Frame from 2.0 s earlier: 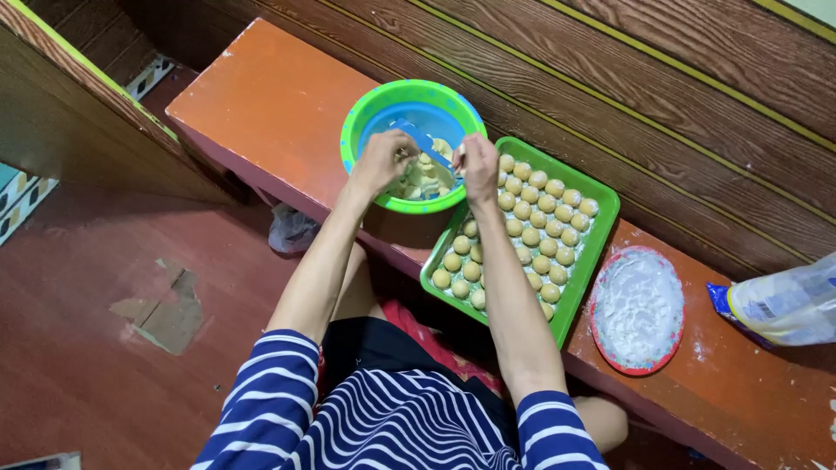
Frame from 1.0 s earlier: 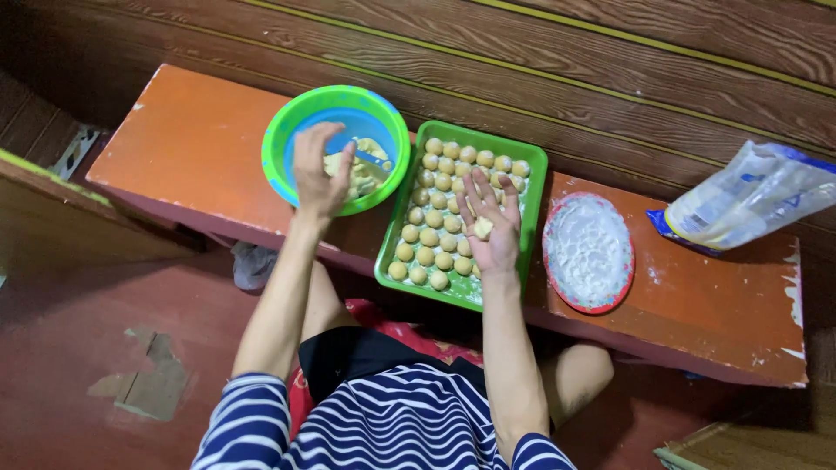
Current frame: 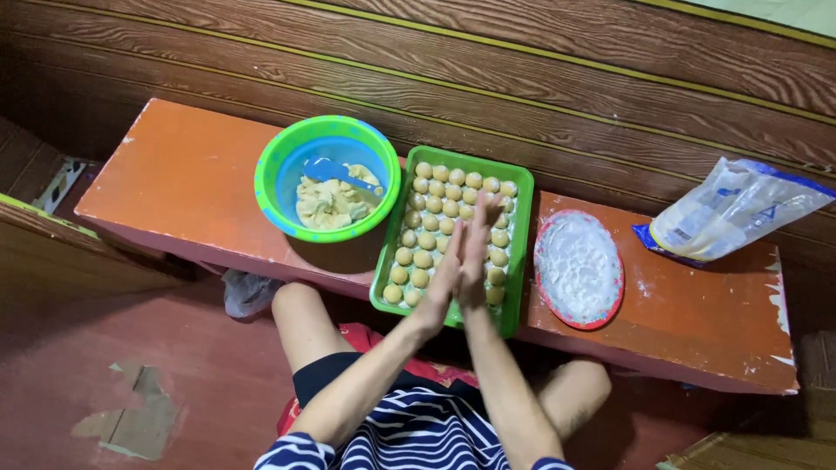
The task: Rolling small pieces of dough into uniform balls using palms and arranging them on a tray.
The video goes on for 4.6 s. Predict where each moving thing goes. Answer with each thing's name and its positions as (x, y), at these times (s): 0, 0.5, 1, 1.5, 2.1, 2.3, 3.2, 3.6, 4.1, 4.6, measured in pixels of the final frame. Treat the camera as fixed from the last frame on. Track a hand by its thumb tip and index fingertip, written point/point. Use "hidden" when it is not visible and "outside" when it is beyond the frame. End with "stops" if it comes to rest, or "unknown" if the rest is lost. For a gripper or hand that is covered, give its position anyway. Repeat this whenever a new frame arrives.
small piece of pale yellow dough: hidden hidden (443, 253) (452, 257) (463, 263) (463, 268) (465, 288) (454, 290) (443, 277) (432, 264)
left hand: (475, 277)/(476, 239) (455, 219)/(461, 182) (469, 215)/(472, 171) (468, 219)/(499, 226) (460, 227)/(477, 201) (463, 211)/(479, 211) (452, 250)/(464, 220) (447, 256)/(459, 225) (485, 273)/(478, 223) (431, 201)/(442, 176)
right hand: (475, 229)/(481, 189) (449, 267)/(464, 225) (445, 267)/(468, 216) (483, 223)/(511, 188) (458, 264)/(467, 212) (469, 234)/(477, 184) (478, 240)/(491, 185) (456, 253)/(473, 193) (487, 235)/(488, 199) (436, 275)/(447, 220)

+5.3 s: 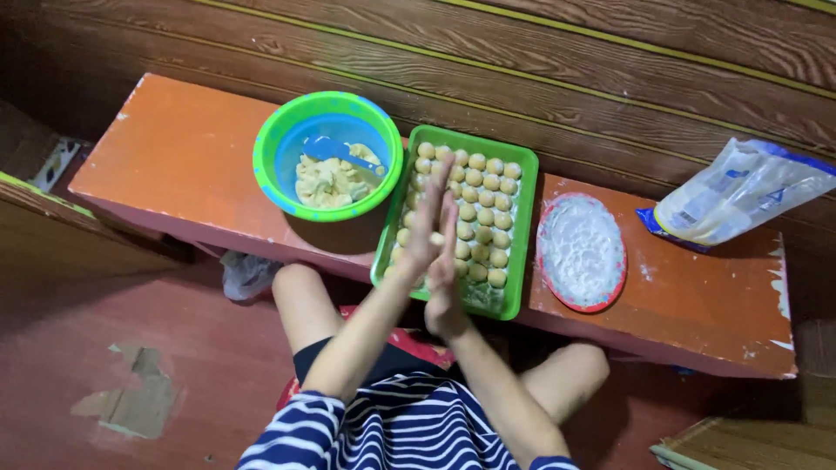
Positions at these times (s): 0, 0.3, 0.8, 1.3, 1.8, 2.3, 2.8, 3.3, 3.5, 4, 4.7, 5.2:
small piece of pale yellow dough: (436, 239) (450, 233) (469, 225) (465, 221) (472, 218) (480, 217) (481, 205) (472, 200) (461, 214) (466, 195) (452, 197) (445, 195)
left hand: (435, 182)/(447, 153) (457, 236)/(461, 215) (481, 229)/(480, 213) (470, 201)/(471, 193) (483, 211)/(486, 190) (480, 217)/(482, 200) (476, 201)/(485, 180) (479, 211)/(473, 179) (468, 200)/(462, 175) (464, 198)/(449, 151) (455, 196)/(446, 151) (425, 187)/(426, 137)
right hand: (433, 265)/(457, 196) (462, 216)/(485, 175) (506, 200)/(498, 178) (464, 244)/(456, 238) (462, 231)/(451, 237) (476, 222)/(459, 236) (488, 203)/(464, 219) (474, 206)/(453, 224) (460, 213)/(450, 225) (455, 222)/(449, 220) (440, 230)/(432, 224) (438, 243)/(453, 219)

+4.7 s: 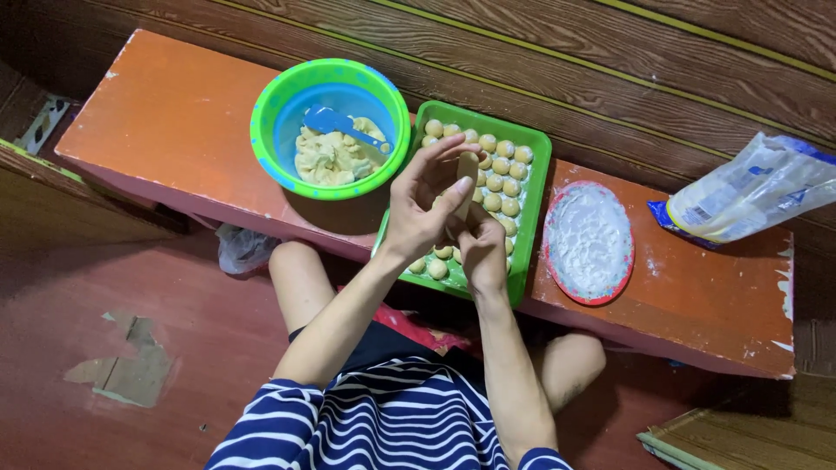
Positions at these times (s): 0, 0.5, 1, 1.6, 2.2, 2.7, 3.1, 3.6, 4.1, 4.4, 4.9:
small piece of pale yellow dough: (465, 180) (458, 178) (458, 185) (471, 197) (476, 215) (449, 221) (448, 196) (435, 204) (461, 223) (451, 208) (441, 212)
left hand: (470, 180)/(463, 131) (438, 169)/(442, 113) (413, 177)/(438, 128) (468, 207)/(467, 169) (470, 203)/(478, 187) (450, 191)/(473, 204) (434, 185)/(462, 194) (437, 182)/(446, 172) (474, 225)/(483, 225) (442, 206)/(463, 204) (442, 196)/(458, 195)
right hand: (448, 214)/(440, 208) (447, 229)/(464, 204) (468, 229)/(466, 216) (462, 200)/(496, 182) (470, 216)/(451, 242) (433, 236)/(442, 182) (457, 220)/(464, 202) (435, 269)/(455, 233) (491, 224)/(497, 222) (491, 226)/(492, 218) (479, 239)/(481, 224)

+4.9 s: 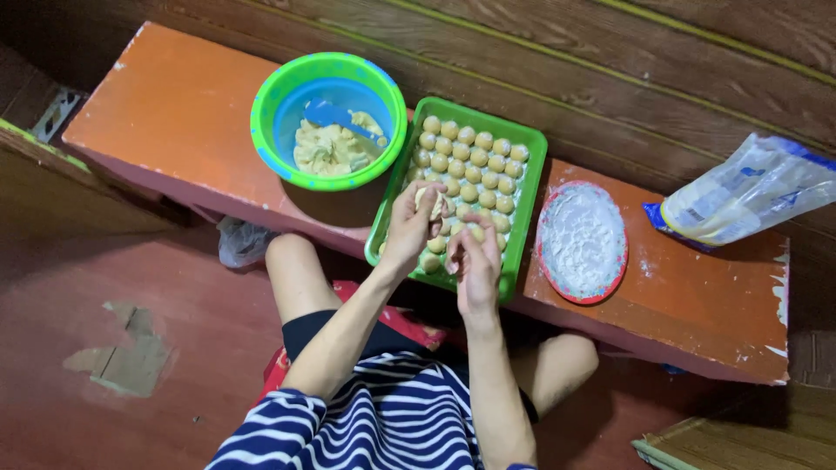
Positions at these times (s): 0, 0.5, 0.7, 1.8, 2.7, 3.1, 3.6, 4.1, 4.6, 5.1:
small piece of pale yellow dough: (430, 202) (466, 274) hidden hidden hidden hidden hidden hidden (420, 261) (427, 273)
left hand: (431, 187)/(447, 187) (459, 242)/(472, 218) (430, 220)/(460, 171) (436, 227)/(468, 197) (420, 215)/(464, 191) (383, 198)/(418, 165) (363, 208)/(388, 158) (405, 216)/(435, 173) (399, 191)/(447, 184) (392, 221)/(433, 193)
right hand: (467, 230)/(469, 215) (501, 218)/(507, 180) (489, 215)/(499, 170) (449, 240)/(482, 187) (421, 315)/(424, 225) (402, 327)/(406, 240) (400, 312)/(423, 243) (391, 332)/(395, 257) (398, 254)/(409, 188) (417, 249)/(439, 189)

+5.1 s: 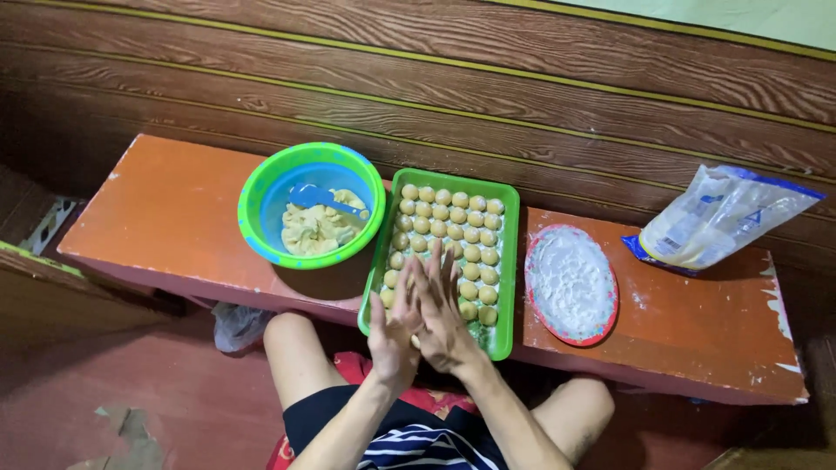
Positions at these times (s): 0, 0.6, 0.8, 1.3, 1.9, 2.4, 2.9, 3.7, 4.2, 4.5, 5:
small piece of pale yellow dough: (417, 339) (420, 328) hidden hidden hidden hidden hidden (434, 280) hidden hidden hidden
left hand: (377, 292)/(415, 258) (373, 287)/(421, 252) (384, 281)/(426, 247) (386, 282)/(436, 262) (404, 280)/(433, 239) (417, 297)/(442, 264) (381, 247)/(412, 289) (396, 259)/(424, 235) (400, 244)/(429, 225) (419, 264)/(438, 232) (395, 290)/(424, 231)
right hand: (404, 317)/(418, 256) (414, 334)/(423, 265) (406, 370)/(404, 286) (390, 359)/(395, 280) (402, 349)/(412, 265) (421, 332)/(427, 257) (480, 275)/(486, 249) (416, 270)/(445, 230) (464, 274)/(435, 278) (431, 311)/(422, 265) (411, 363)/(413, 269)

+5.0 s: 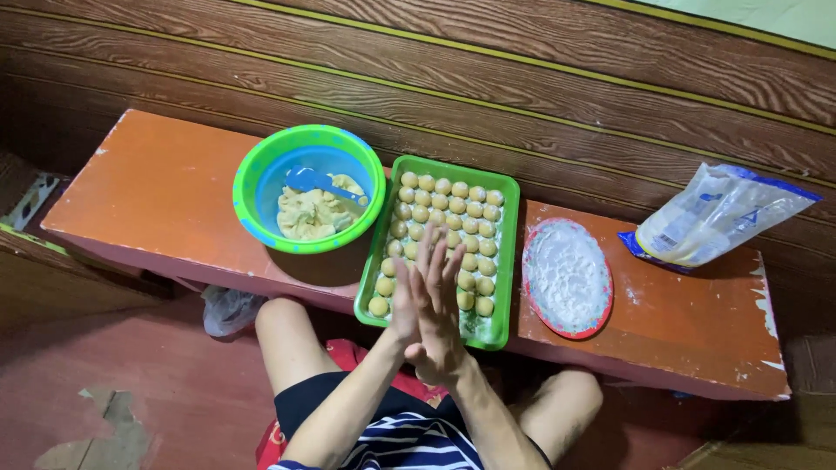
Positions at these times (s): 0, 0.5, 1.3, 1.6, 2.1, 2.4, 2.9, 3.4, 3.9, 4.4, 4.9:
small piece of pale yellow dough: hidden hidden (462, 303) (458, 302) (453, 299) (452, 292) (451, 282) (441, 267) (448, 268) (456, 283) (453, 270)
left hand: (401, 280)/(431, 221) (392, 275)/(433, 235) (451, 286)/(467, 236) (435, 264)/(450, 227) (450, 292)/(461, 246) (419, 259)/(438, 223) (459, 281)/(467, 259) (451, 272)/(452, 252) (457, 271)/(458, 246) (462, 272)/(468, 256) (458, 266)/(464, 244)
right hand: (418, 354)/(422, 259) (423, 327)/(433, 241) (462, 279)/(475, 227) (438, 303)/(457, 237) (454, 285)/(465, 233) (427, 305)/(441, 242) (469, 251)/(493, 218) (444, 285)/(434, 263) (443, 290)/(435, 280) (459, 279)/(444, 299) (456, 275)/(443, 290)

